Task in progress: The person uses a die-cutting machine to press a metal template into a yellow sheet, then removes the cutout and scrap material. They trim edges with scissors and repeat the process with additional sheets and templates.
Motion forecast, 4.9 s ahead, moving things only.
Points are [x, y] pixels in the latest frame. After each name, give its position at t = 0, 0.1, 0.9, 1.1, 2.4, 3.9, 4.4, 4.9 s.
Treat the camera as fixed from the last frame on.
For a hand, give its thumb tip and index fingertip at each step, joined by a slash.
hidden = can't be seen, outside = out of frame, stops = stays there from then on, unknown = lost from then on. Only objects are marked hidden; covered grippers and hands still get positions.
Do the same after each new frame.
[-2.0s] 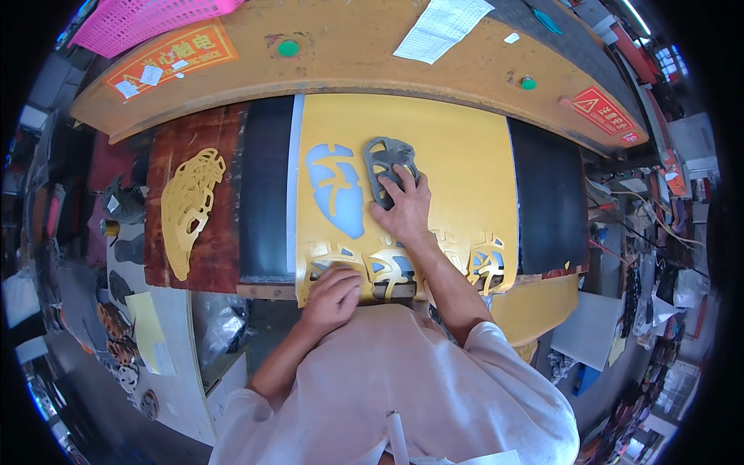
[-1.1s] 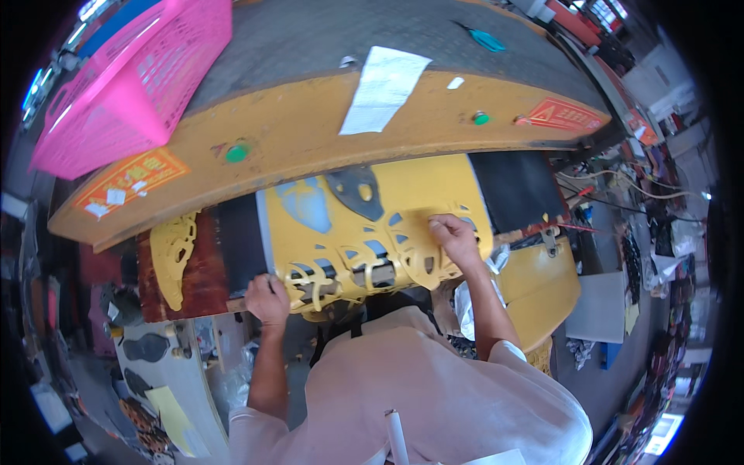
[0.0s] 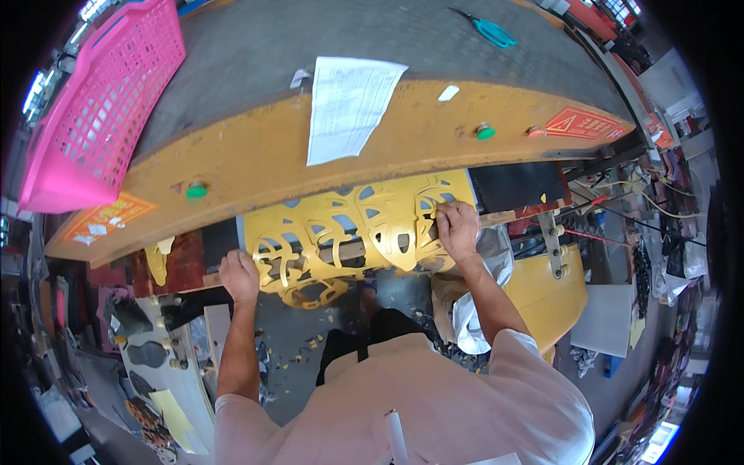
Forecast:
gray metal cutting die: [343, 201] [343, 201] [347, 251] [354, 265] [453, 284] stops
large yellow sheet: [360, 221] [358, 222] [380, 276] stops
yellow perforated cutout: hidden hidden hidden hidden [355, 298] [355, 298] [355, 302] [355, 279]
red-brown sliding tray with black mat: [355, 227] [352, 229] [344, 281] stops
left hand: [243, 254]/[242, 254] [244, 261]/[243, 261] [338, 318]/[335, 314] [345, 333]/[342, 329] [314, 283]/[319, 291] [332, 295]/[331, 300] [338, 309]/[341, 308] [342, 312]/[342, 312]
right hand: [442, 214]/[442, 208] [444, 220]/[444, 214] [340, 298]/[344, 263] [346, 309]/[347, 275] [343, 272]/[346, 249] [378, 292]/[380, 280] [364, 328]/[362, 316] [370, 260]/[370, 256]

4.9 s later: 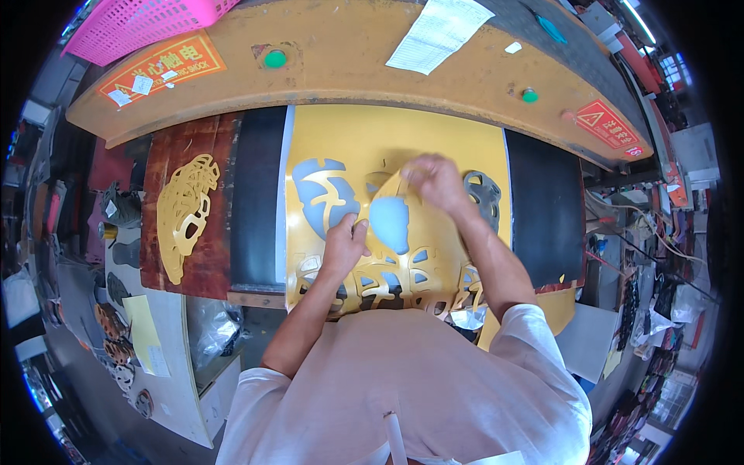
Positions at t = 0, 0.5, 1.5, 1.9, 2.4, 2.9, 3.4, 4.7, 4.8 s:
yellow perforated cutout: [389, 186] [401, 170] [377, 212] [377, 211] [379, 212] [385, 215] [378, 213] [366, 215] [368, 211]
left hand: [365, 222]/[363, 225] [352, 213]/[344, 202] [351, 178]/[349, 156] [351, 175]/[348, 156] [353, 183]/[351, 148] [351, 187]/[356, 156] [355, 182]/[366, 162] [350, 169]/[343, 181] [350, 163]/[347, 179]
right hand: [410, 169]/[409, 168] [438, 168]/[435, 160] [368, 192]/[372, 175] [363, 184]/[363, 163] [368, 178]/[370, 176] [377, 176]/[385, 179] [422, 200]/[421, 192] [385, 156]/[382, 155] [388, 160]/[385, 156]

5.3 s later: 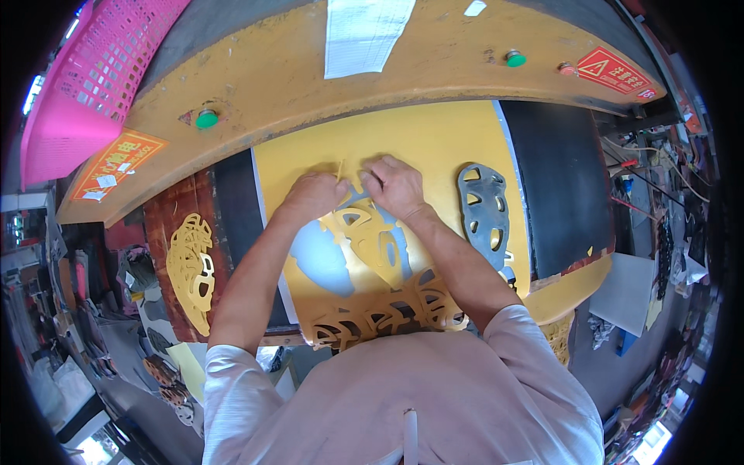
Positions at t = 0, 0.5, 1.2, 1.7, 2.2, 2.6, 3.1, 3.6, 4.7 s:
yellow perforated cutout: [367, 236] [373, 232] [374, 234] [375, 241] [373, 237] [372, 238] [379, 250] [371, 259] [373, 246]
left hand: [348, 182]/[333, 195] [329, 216]/[330, 218] [358, 236]/[358, 226] [344, 226]/[356, 220] [348, 222]/[363, 232] [348, 225]/[361, 237] [362, 244]/[369, 246] [343, 237]/[336, 229] [347, 208]/[345, 204]
right hand: [368, 174]/[366, 167] [369, 166]/[368, 153] [527, 25]/[519, 18] [493, 13]/outside [372, 251]/[371, 240] [385, 285]/[385, 277] [378, 233]/[371, 225] [398, 140]/[396, 159] [353, 184]/[353, 198]

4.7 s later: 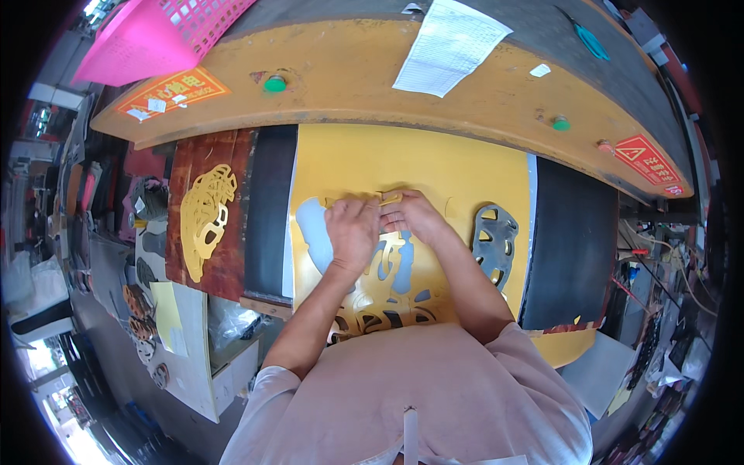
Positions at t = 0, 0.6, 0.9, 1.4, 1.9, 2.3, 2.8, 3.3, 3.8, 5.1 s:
yellow perforated cutout: [382, 250] [383, 236] [383, 229] [379, 230] [384, 238] [381, 235] [390, 238] stops
teal-handled scissors: [587, 40] [587, 40] [587, 40] [587, 40] [587, 40] [581, 38] [641, 104] [445, 210] [431, 191] [416, 199]
left hand: [371, 207]/[371, 204] [366, 207]/[378, 210] [369, 205]/[374, 208] [375, 207]/[379, 210] [367, 203]/[374, 207] [374, 191]/[378, 193] [378, 203]/[386, 211] [382, 205]/[398, 216] [385, 212]/[404, 213] [390, 221]/[410, 229]
right hand: [384, 188]/[378, 201] [384, 204]/[385, 210] [394, 194]/[388, 182] [381, 202]/[377, 198] [389, 197]/[392, 193] [597, 39]/[599, 34] [633, 104]/[627, 91] [449, 223]/[432, 210] [431, 189]/[428, 201] [423, 198]/[399, 199]

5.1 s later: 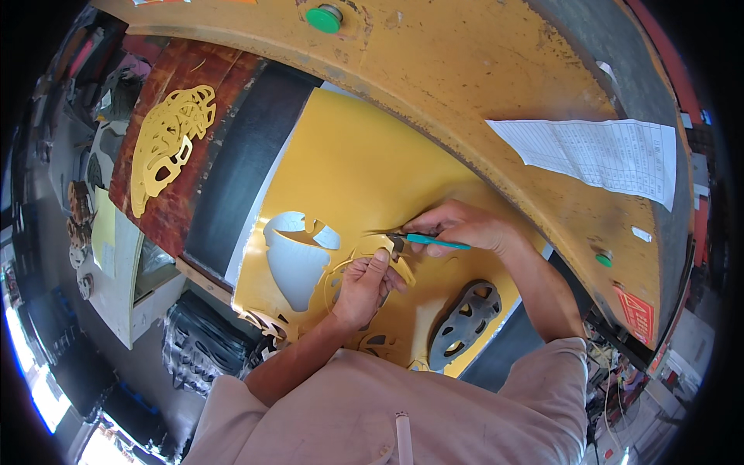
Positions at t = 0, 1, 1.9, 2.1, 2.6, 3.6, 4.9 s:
yellow perforated cutout: [370, 265] [368, 269] [368, 269] [366, 271] [366, 275] [372, 277] [381, 336]
teal-handled scissors: [418, 238] [421, 237] [418, 236] [419, 237] [417, 234] [414, 229] [412, 349]
left hand: [378, 249]/[396, 267] [380, 251]/[397, 267] [381, 253]/[400, 273] [383, 256]/[402, 270] [387, 261]/[400, 275] [399, 265]/[409, 281] [402, 324]/[400, 327]
right hand: [432, 254]/[400, 232] [431, 248]/[403, 232] [430, 243]/[402, 231] [430, 245]/[402, 231] [430, 238]/[403, 233] [421, 240]/[409, 235] [398, 356]/[428, 326]

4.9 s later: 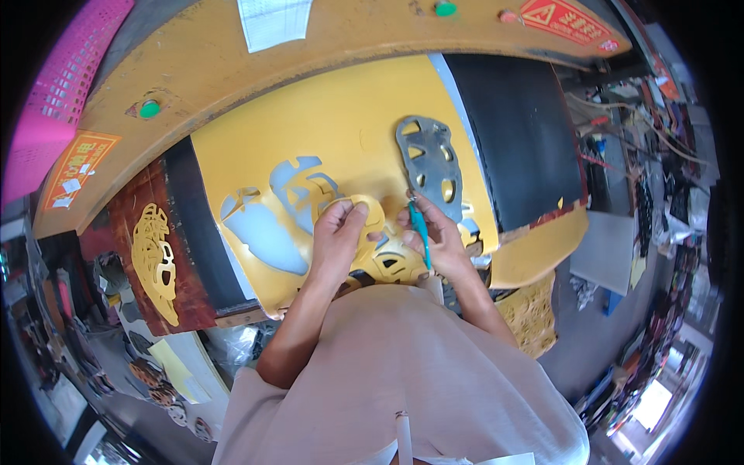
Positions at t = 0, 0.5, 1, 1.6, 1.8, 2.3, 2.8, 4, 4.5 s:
yellow perforated cutout: [365, 230] [373, 239] [373, 239] [370, 242] [370, 241] [369, 241] [372, 244] stops
teal-handled scissors: [418, 226] [405, 258] [406, 257] [399, 254] [399, 253] [399, 252] [402, 254] [405, 259] [407, 258]
left hand: [367, 206]/[372, 211] [380, 217]/[379, 221] [379, 220]/[378, 225] [375, 221]/[369, 228] [372, 221]/[366, 230] [367, 219]/[363, 230] [371, 223]/[370, 230] [374, 223]/[375, 230] [381, 227]/[379, 235]
right hand: [397, 235]/[406, 195] [392, 270]/[411, 220] [391, 269]/[406, 221] [387, 268]/[400, 219] [386, 268]/[398, 220] [387, 265]/[394, 222] [393, 267]/[398, 225] [394, 270]/[392, 233] [395, 273]/[392, 236]

